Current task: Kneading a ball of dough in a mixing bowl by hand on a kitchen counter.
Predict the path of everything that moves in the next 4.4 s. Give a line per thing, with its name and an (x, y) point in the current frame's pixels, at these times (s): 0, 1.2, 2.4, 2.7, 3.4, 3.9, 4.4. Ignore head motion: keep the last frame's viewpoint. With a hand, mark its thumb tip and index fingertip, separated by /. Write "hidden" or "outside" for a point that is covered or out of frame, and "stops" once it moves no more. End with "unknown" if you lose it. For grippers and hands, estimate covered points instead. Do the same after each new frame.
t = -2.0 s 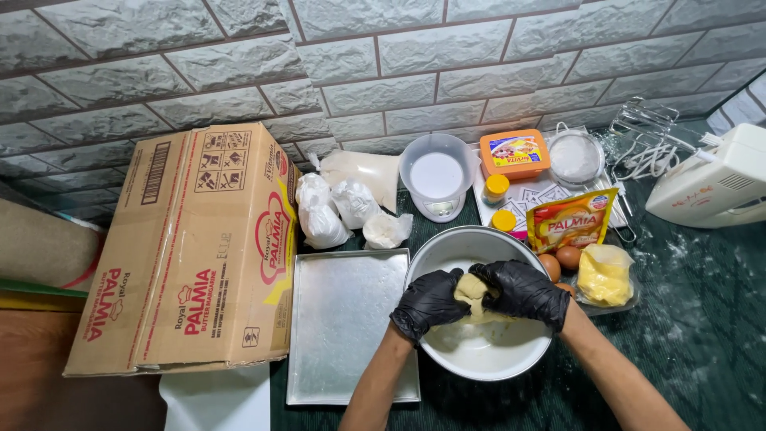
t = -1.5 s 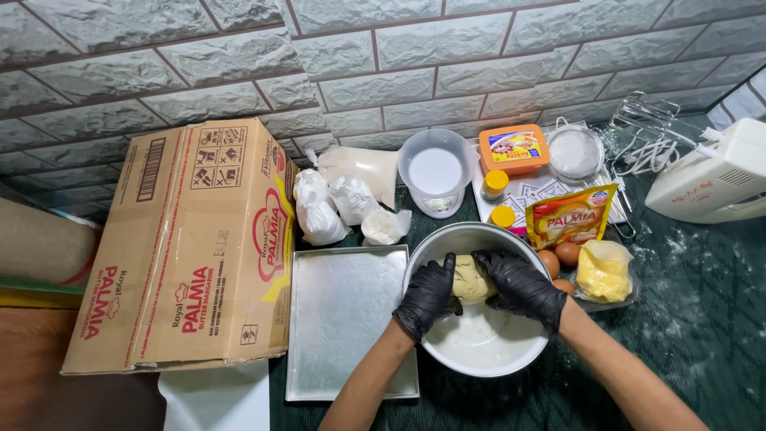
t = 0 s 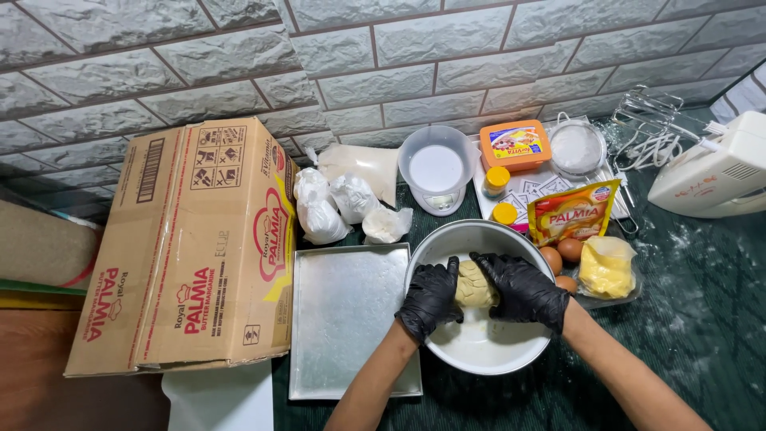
pale yellow dough ball: (473, 286) (477, 306) (473, 298) (471, 292) stops
left hand: (463, 317)/(455, 257) (477, 327)/(462, 276) (455, 317)/(456, 283) (450, 298)/(451, 267) (470, 315)/(454, 279) (466, 319)/(453, 264) (468, 313)/(459, 266)
right hand: (484, 315)/(472, 258) (487, 331)/(464, 274) (482, 322)/(465, 283) (485, 322)/(473, 266) (480, 314)/(462, 264) (483, 316)/(471, 263) (483, 319)/(470, 267)

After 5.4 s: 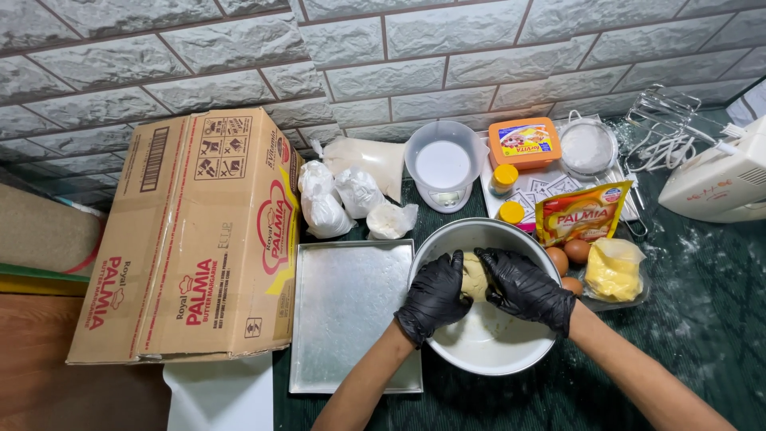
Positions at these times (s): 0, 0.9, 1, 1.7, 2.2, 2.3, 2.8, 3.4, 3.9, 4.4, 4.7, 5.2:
pale yellow dough ball: (474, 278) (476, 283) (477, 283) (475, 287) (476, 285) (476, 287) (477, 284) (478, 298) (479, 290) (481, 302) (479, 287) (479, 296)
left hand: (472, 299)/(461, 252) (470, 288)/(460, 257) (478, 254)/(457, 262) (469, 268)/(456, 267) (476, 310)/(460, 259) (472, 315)/(458, 258) (470, 301)/(459, 257) (468, 314)/(466, 275) (463, 298)/(458, 258) (469, 321)/(466, 272) (476, 305)/(463, 266) (475, 320)/(465, 272)
right hand: (487, 301)/(479, 256) (507, 329)/(476, 300) (516, 332)/(485, 311) (517, 292)/(499, 286) (499, 315)/(471, 278) (492, 317)/(469, 268) (488, 309)/(473, 256) (495, 314)/(467, 266) (502, 325)/(482, 264) (506, 319)/(471, 267) (492, 306)/(482, 264) (493, 292)/(488, 256)

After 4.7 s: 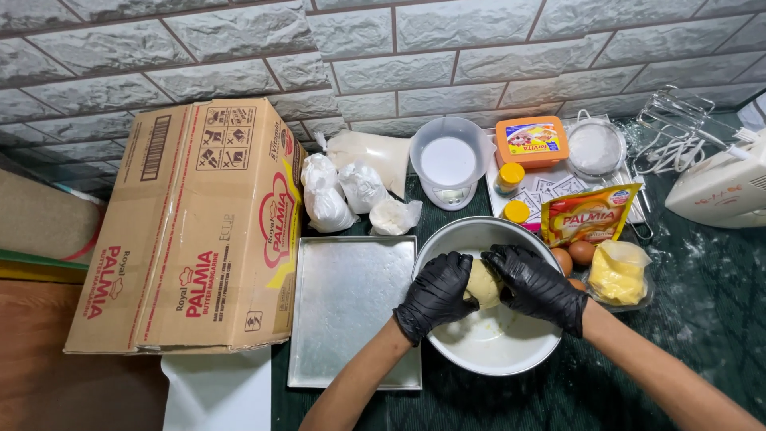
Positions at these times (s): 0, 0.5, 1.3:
left hand: (479, 303)/(467, 262) (478, 317)/(469, 268) (481, 326)/(468, 268)
right hand: (495, 303)/(486, 260) (496, 289)/(492, 252) (507, 298)/(483, 277)

